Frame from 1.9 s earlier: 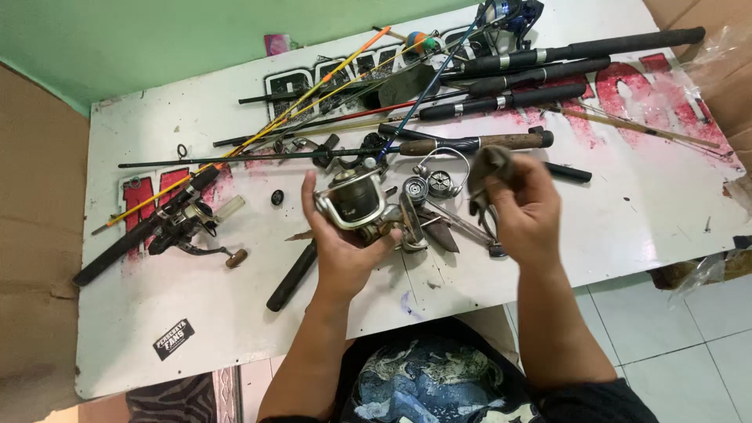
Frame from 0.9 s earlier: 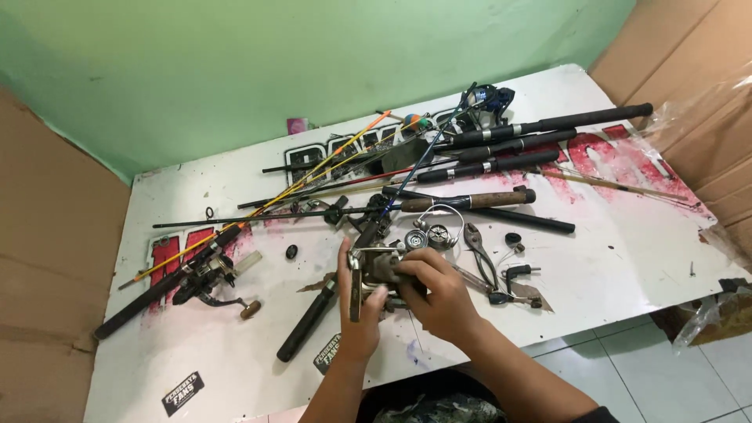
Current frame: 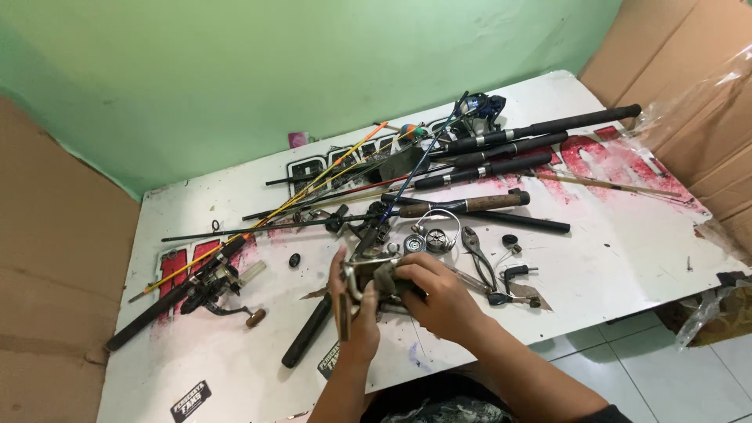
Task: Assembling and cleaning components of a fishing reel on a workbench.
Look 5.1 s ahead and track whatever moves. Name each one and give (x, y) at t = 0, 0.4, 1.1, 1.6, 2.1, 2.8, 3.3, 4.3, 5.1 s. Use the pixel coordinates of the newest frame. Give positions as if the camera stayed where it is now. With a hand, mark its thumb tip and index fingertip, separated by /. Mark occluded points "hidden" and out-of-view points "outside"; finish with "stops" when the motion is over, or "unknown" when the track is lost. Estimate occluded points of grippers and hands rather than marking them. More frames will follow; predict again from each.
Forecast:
small gray cleaning cloth: (389, 277) (411, 275) (418, 278) (406, 285) stops
left hand: (372, 288)/(342, 250) (371, 290)/(349, 257) (376, 289)/(365, 266) (383, 289)/(347, 246) (375, 283)/(352, 249) (366, 280)/(357, 246) (375, 290)/(375, 264) (374, 290)/(374, 264) (373, 291)/(365, 260)
right hand: (404, 294)/(395, 276) (428, 267)/(411, 261) (408, 285)/(411, 271) (405, 297)/(405, 278) (398, 297)/(398, 280) (396, 295)/(395, 282) (398, 292)/(395, 277) (399, 298)/(396, 284) (399, 293)/(395, 277)

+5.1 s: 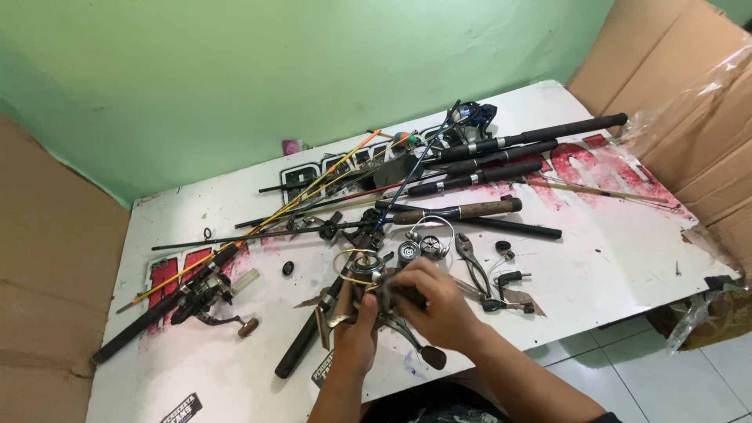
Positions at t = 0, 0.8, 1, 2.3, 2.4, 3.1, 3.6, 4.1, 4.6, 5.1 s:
left hand: (368, 299)/(360, 268) (368, 299)/(370, 273) (361, 301)/(367, 269) (348, 294)/(367, 277) (367, 299)/(371, 280) (360, 294)/(372, 279) (359, 297)/(370, 281) (359, 295)/(366, 277) stops

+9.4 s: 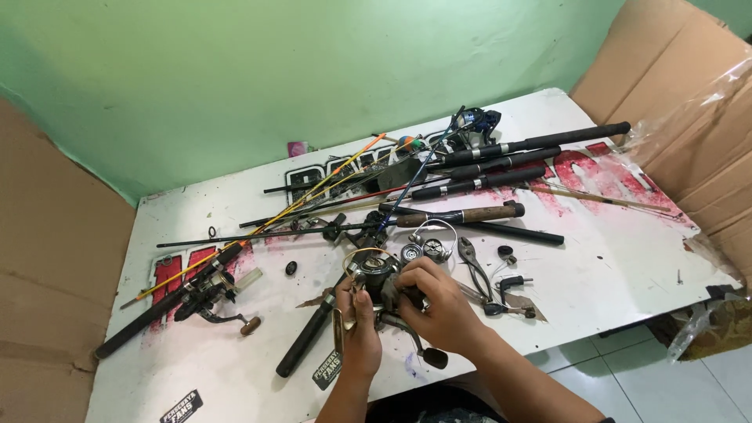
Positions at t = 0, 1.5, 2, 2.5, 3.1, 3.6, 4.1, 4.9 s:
left hand: (359, 294)/(366, 277) (376, 295)/(364, 271) (370, 292)/(369, 273) (363, 294)/(365, 274) (383, 301)/(359, 259) (376, 300)/(371, 268) (376, 302)/(370, 266) (362, 289)/(375, 281)

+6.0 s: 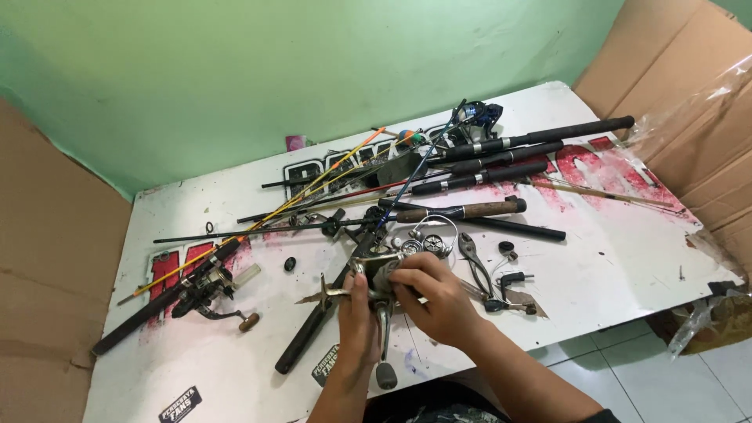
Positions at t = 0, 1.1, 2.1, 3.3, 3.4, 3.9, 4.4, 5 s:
small gray cleaning cloth: (389, 277) (405, 272) (393, 286) (401, 278) stops
left hand: (357, 278)/(376, 272) (356, 271)/(371, 265) (356, 271)/(366, 266) (373, 285)/(366, 258) (376, 285)/(370, 260) (373, 291)/(375, 266) (365, 293)/(365, 265) (369, 295)/(370, 269)
right hand: (396, 287)/(392, 279) (408, 278)/(409, 262) (399, 297)/(396, 287) (404, 285)/(403, 272) (401, 291)/(399, 275) (409, 282)/(406, 267) stops

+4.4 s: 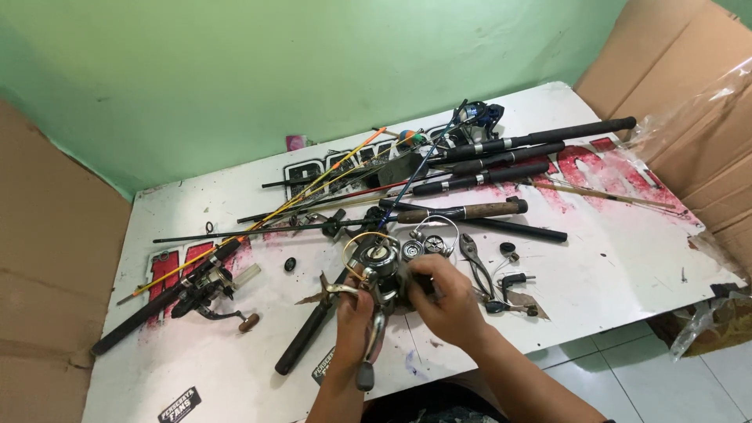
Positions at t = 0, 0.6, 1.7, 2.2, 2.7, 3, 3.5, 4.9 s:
small gray cleaning cloth: (409, 280) (405, 277) (407, 276) (401, 283) (390, 284) (389, 281) (394, 297) (404, 283)
left hand: (366, 292)/(366, 264) (370, 294)/(371, 268) (372, 292)/(373, 267) (380, 292)/(368, 262) (377, 288)/(367, 259) (377, 287)/(365, 260) (373, 296)/(366, 265) (349, 279)/(377, 266)
right hand: (412, 287)/(408, 271) (410, 284)/(406, 271) (408, 283)/(408, 273) (404, 293)/(403, 277) (397, 299)/(399, 282) (397, 298)/(397, 284) (398, 305)/(397, 300) (407, 297)/(407, 281)

